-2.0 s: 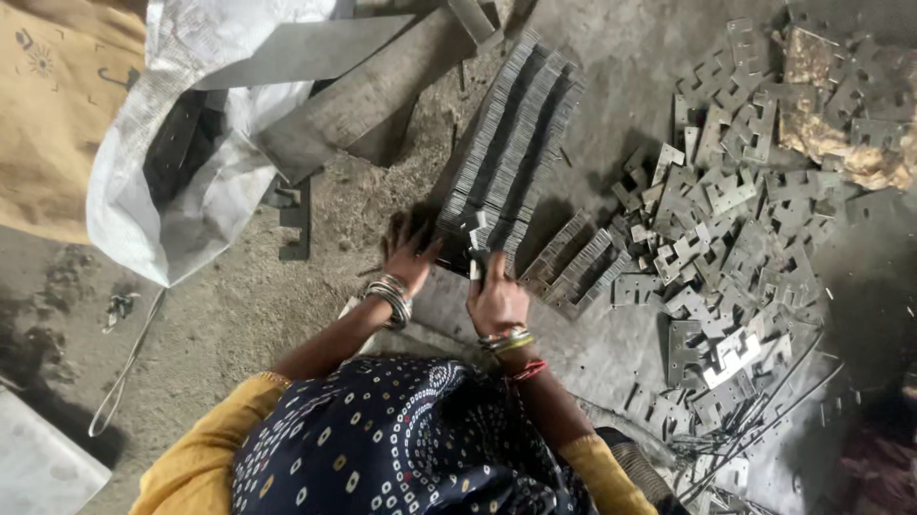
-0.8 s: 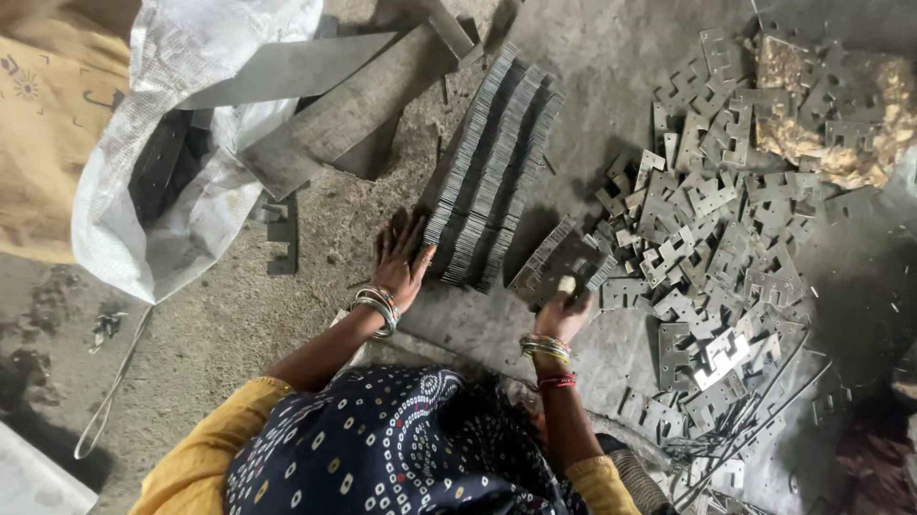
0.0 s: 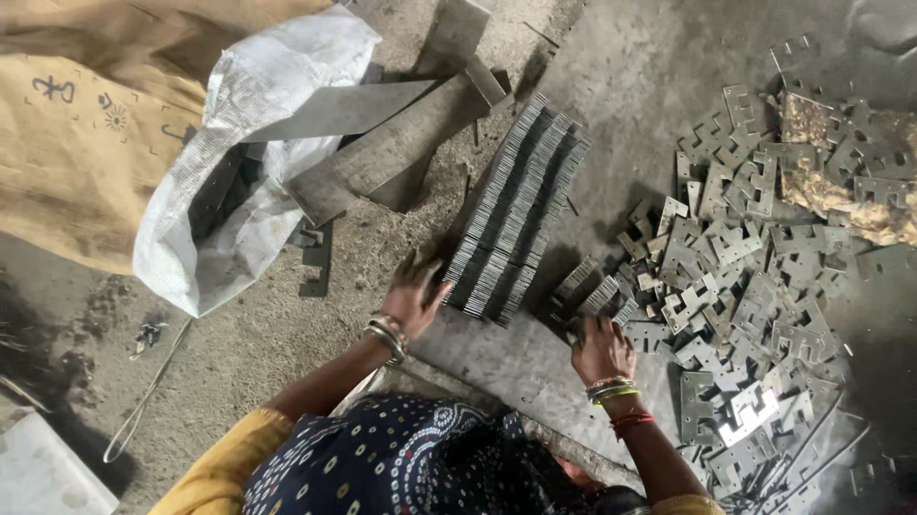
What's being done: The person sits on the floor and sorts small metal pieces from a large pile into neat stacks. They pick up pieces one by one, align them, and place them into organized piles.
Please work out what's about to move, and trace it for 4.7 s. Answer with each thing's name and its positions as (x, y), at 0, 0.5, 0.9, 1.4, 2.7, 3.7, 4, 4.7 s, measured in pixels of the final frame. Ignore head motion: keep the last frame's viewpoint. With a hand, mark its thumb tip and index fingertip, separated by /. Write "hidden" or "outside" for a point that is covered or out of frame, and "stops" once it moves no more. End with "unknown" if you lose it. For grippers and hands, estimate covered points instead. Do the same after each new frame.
long metal strip with bent end: (394, 146) (387, 139) (410, 143) (517, 194) (503, 236) (482, 221) stops
short stack of notched metal plates: (590, 300) (583, 293) (587, 305) (589, 319) (575, 127) stops
small bunch of notched metal plates: hidden hidden hidden hidden hidden hidden (644, 245) (630, 305)
notched metal plate: hidden hidden hidden hidden hidden (754, 301) (704, 317) (691, 324)
left hand: (453, 282)/(439, 257) (286, 239)/(295, 229) (317, 242)/(339, 230) (454, 318)/(479, 305) (466, 364)/(477, 342) (690, 277)/(668, 228) (659, 275)/(652, 257) (637, 295)/(641, 281)
right hand: (578, 343)/(586, 317) (569, 323)/(595, 272) (577, 329)/(601, 263) (569, 338)/(591, 292) (617, 188)/(642, 135) (729, 312)/(761, 311) (698, 347)/(710, 322) (712, 346)/(713, 331)

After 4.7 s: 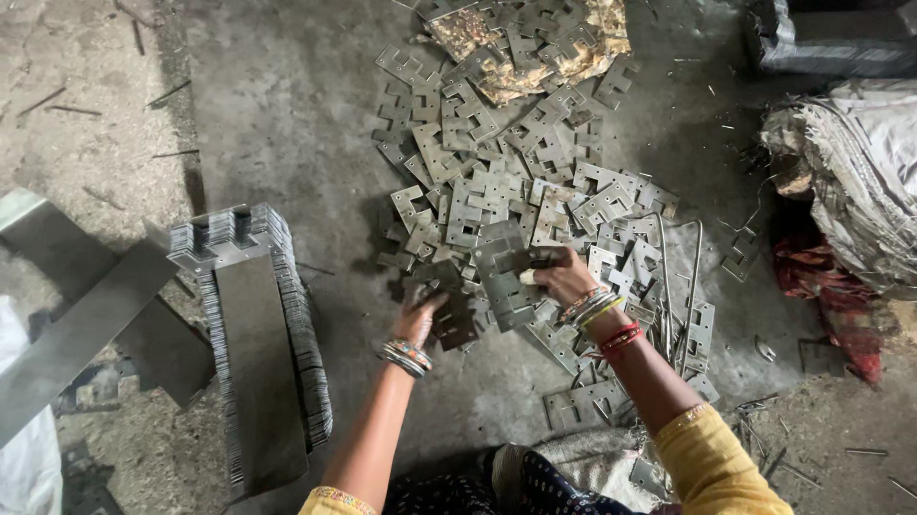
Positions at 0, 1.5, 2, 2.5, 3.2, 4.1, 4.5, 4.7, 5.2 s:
small bunch of notched metal plates: (449, 303) (447, 311) (455, 289) (451, 291) (445, 306) (450, 317) (459, 316) stops
left hand: (444, 292)/(442, 275) (429, 292)/(461, 295) (439, 280)/(437, 261) (427, 267)/(455, 271) (424, 279)/(463, 290) (437, 286)/(465, 296) (450, 293)/(466, 294) (447, 293)/(474, 301) (452, 300)/(466, 301)
right hand: (531, 278)/(524, 263) (545, 224)/(552, 215) (528, 228)/(550, 226) (519, 262)/(512, 242) (563, 208)/(546, 188) (525, 235)/(510, 228) (563, 270)/(542, 252) (543, 272)/(524, 263) (566, 339)/(557, 311)

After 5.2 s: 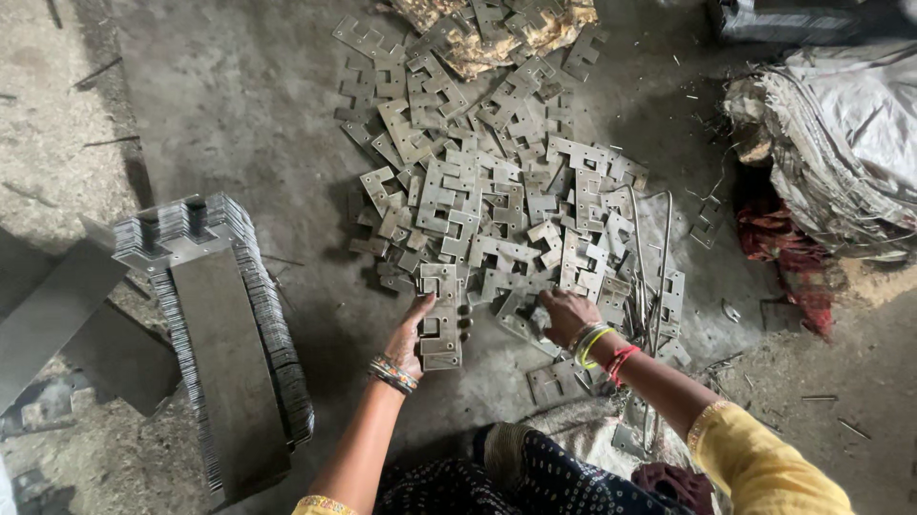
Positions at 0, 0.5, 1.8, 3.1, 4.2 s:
small bunch of notched metal plates: (440, 316) (433, 331) (422, 329) (405, 330) (393, 337)
notched metal plate: (530, 322) (519, 354) stops
left hand: (430, 297)/(445, 296) (423, 304)/(441, 302) (383, 295)/(434, 298) (352, 304)/(390, 293) (351, 306)/(398, 309)
right hand: (549, 327)/(538, 299) (517, 294)/(515, 283) (474, 270)/(465, 250) (458, 250)/(443, 224) (463, 193)/(482, 183)

